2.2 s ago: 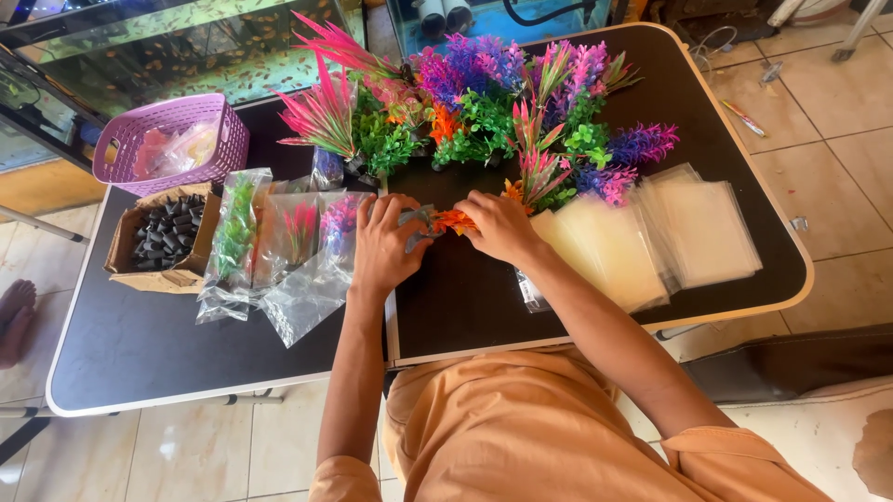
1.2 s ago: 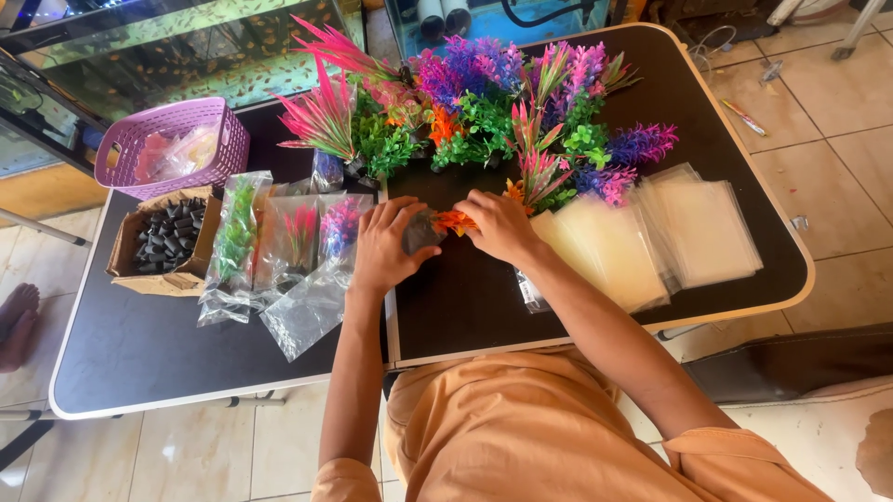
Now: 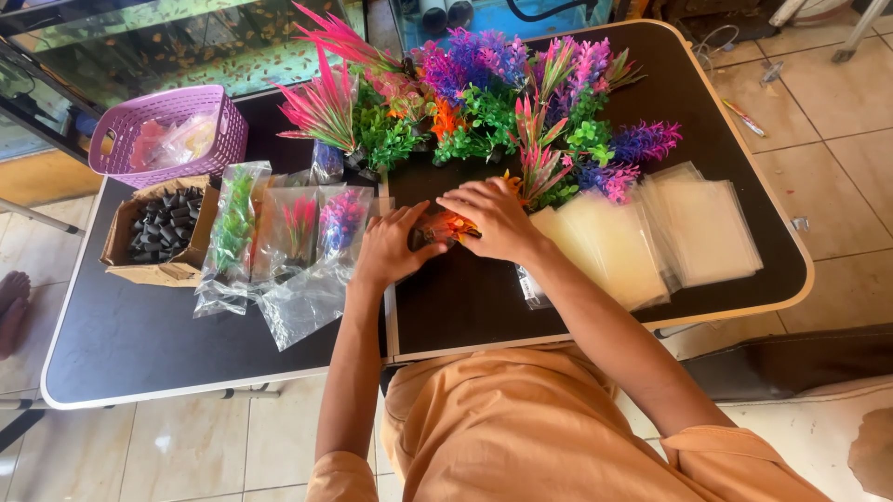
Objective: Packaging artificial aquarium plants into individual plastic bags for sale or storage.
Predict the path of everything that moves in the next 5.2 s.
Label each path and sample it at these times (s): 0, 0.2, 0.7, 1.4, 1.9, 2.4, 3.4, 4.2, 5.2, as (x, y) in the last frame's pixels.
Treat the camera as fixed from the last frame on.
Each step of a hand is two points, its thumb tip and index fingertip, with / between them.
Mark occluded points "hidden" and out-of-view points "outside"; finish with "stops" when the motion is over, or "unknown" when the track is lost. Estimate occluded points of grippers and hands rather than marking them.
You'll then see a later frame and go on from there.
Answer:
orange artificial plant: (459, 223) (459, 219) (453, 225) (452, 223) (447, 223) (440, 222) (444, 220) (439, 186) (372, 87)
clear plastic bag: (332, 287) (331, 287) (332, 286) (332, 285) (335, 284) (335, 287) (340, 282) (353, 284) (400, 165)
left hand: (442, 250)/(425, 204) (439, 244)/(425, 212) (442, 241)/(428, 212) (440, 241)/(428, 212) (447, 237)/(432, 207) (446, 239)/(431, 209) (451, 241)/(435, 189) (443, 218)/(410, 181) (395, 118)/(326, 72)
right hand: (463, 235)/(440, 204) (470, 225)/(447, 204) (457, 236)/(442, 210) (460, 224)/(458, 220) (457, 238)/(445, 208) (460, 226)/(448, 220) (458, 209)/(458, 219) (459, 202)/(469, 158) (447, 217)/(450, 212)

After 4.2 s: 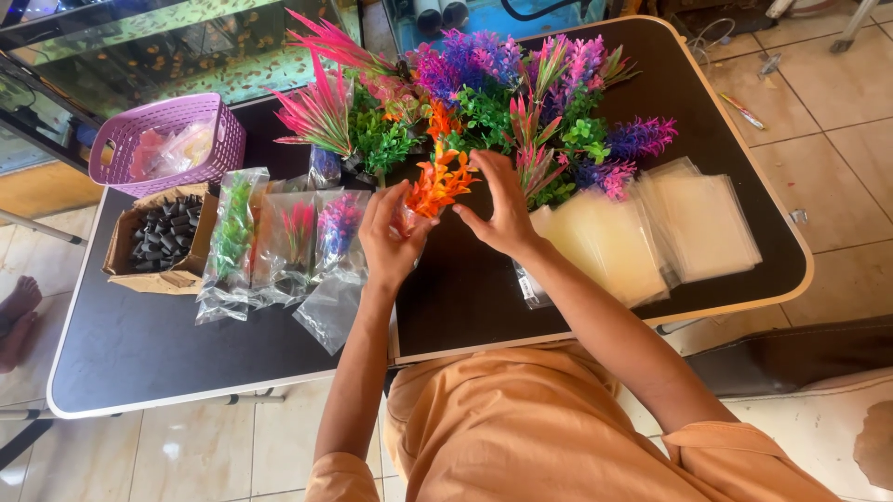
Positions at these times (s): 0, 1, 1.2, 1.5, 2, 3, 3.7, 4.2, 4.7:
orange artificial plant: (435, 187) (362, 90) (361, 77) (377, 97) (375, 99) (431, 190) (447, 181) (440, 194) (433, 207)
clear plastic bag: (352, 286) (392, 167) (390, 145) (396, 139) (391, 131) (416, 150) (435, 148) (418, 161) (403, 183)
left hand: (440, 218)/(406, 182) (385, 120)/(315, 76) (378, 94)/(301, 43) (385, 84)/(302, 25) (377, 74)/(294, 9) (407, 81)/(352, 40) (387, 80)/(400, 61) (388, 85)/(389, 77) (390, 116)/(414, 99)
right hand: (455, 202)/(464, 158) (444, 217)/(446, 212) (444, 217)/(446, 211) (444, 218)/(446, 212) (445, 219)/(445, 212) (461, 192)/(454, 182) (449, 220)/(448, 176) (451, 228)/(444, 183) (454, 236)/(439, 199)

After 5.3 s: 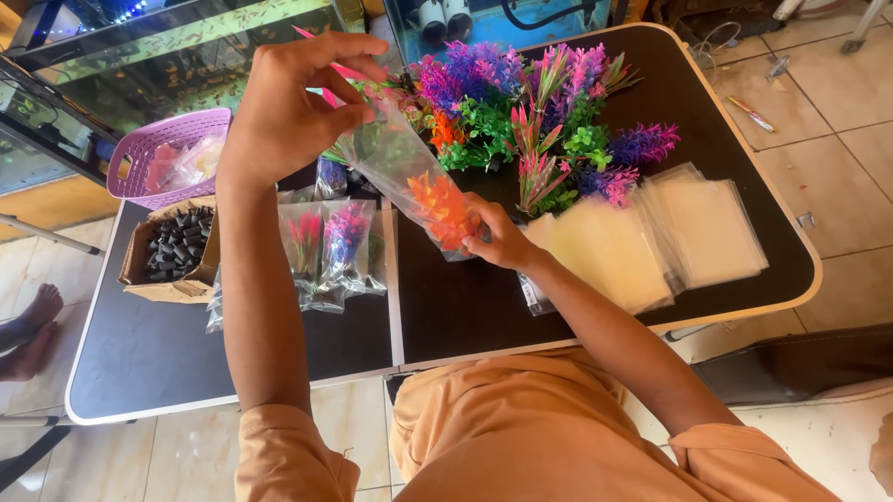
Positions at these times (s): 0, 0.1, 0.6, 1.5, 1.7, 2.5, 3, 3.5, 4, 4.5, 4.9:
orange artificial plant: (442, 211) (441, 211) (457, 190) (484, 252) (496, 293) (491, 271) stops
clear plastic bag: (410, 176) (408, 175) (445, 149) (498, 218) (498, 244) (489, 227) (490, 236) (488, 236) (488, 259) (495, 269) (494, 269)
left hand: (374, 110)/(380, 48) (350, 88)/(363, 37) (414, 170)/(405, 115) (476, 256)/(465, 228) (482, 265)/(475, 247) (461, 252)/(458, 239) (462, 255)/(463, 246) (445, 251)/(468, 249) (453, 244)/(466, 250) (464, 251)/(469, 246) (466, 251)/(480, 244)
right hand: (463, 239)/(456, 197) (463, 240)/(456, 200) (466, 225)/(452, 185) (496, 237)/(499, 204) (509, 249)/(509, 232) (523, 240)/(512, 239) (527, 237)/(534, 223) (532, 234)/(521, 230) (523, 242)/(520, 244) (536, 235)/(529, 234) (497, 283)/(496, 231)

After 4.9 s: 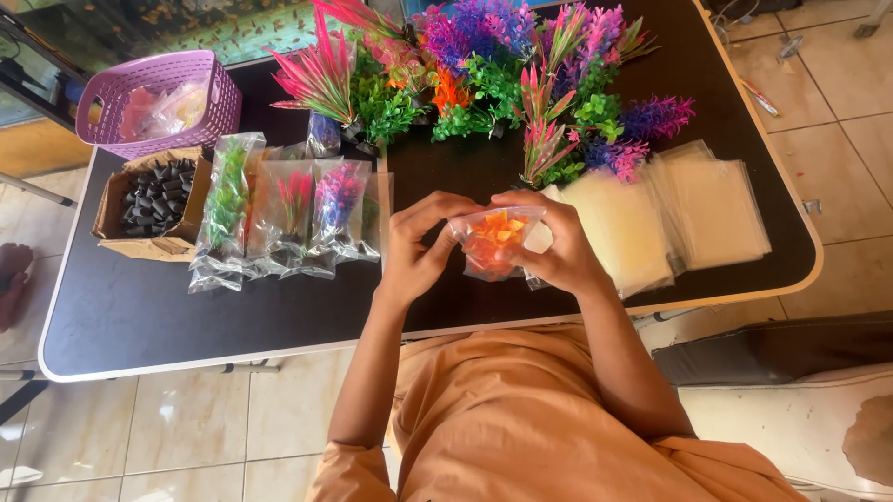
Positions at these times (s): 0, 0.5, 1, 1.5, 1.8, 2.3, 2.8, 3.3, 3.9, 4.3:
left hand: (467, 218)/(482, 211) (488, 246)/(479, 207) (486, 260)/(482, 224) (484, 261)/(483, 229) (485, 260)/(484, 231) (487, 260)/(486, 234) (488, 260)/(485, 237) (489, 260)/(485, 239) (486, 253)/(486, 239) (477, 244)/(482, 223)
right hand: (497, 253)/(498, 198) (518, 236)/(504, 197) (517, 241)/(517, 212) (525, 243)/(512, 228) (525, 242)/(512, 229) (525, 244)/(513, 235) (527, 246)/(516, 239) (526, 243)/(515, 237) (527, 241)/(515, 234) (528, 223)/(514, 204)

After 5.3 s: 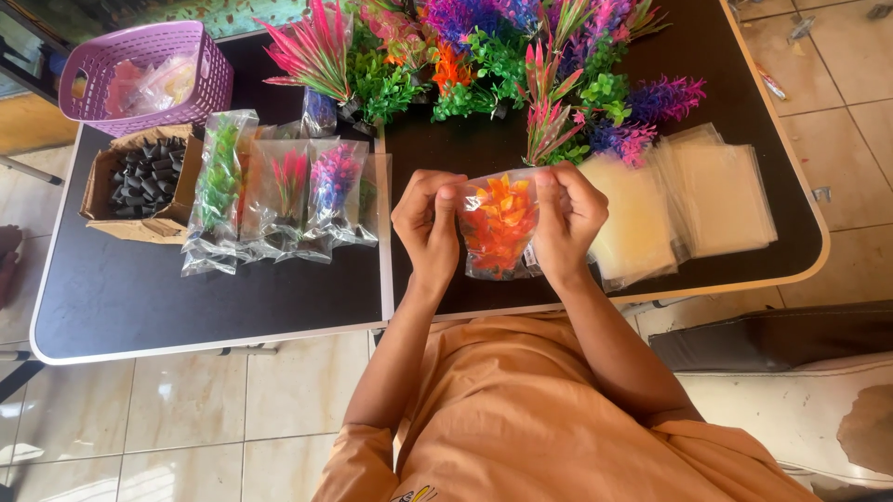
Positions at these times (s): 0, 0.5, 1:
orange artificial plant: (498, 223) (453, 230) (257, 167)
clear plastic bag: (500, 223) (453, 230) (255, 167)
left hand: (449, 185)/(464, 176) (416, 192)/(430, 207) (211, 116)/(213, 153)
right hand: (547, 171)/(532, 187) (502, 169)/(483, 183) (473, 226)/(459, 235)

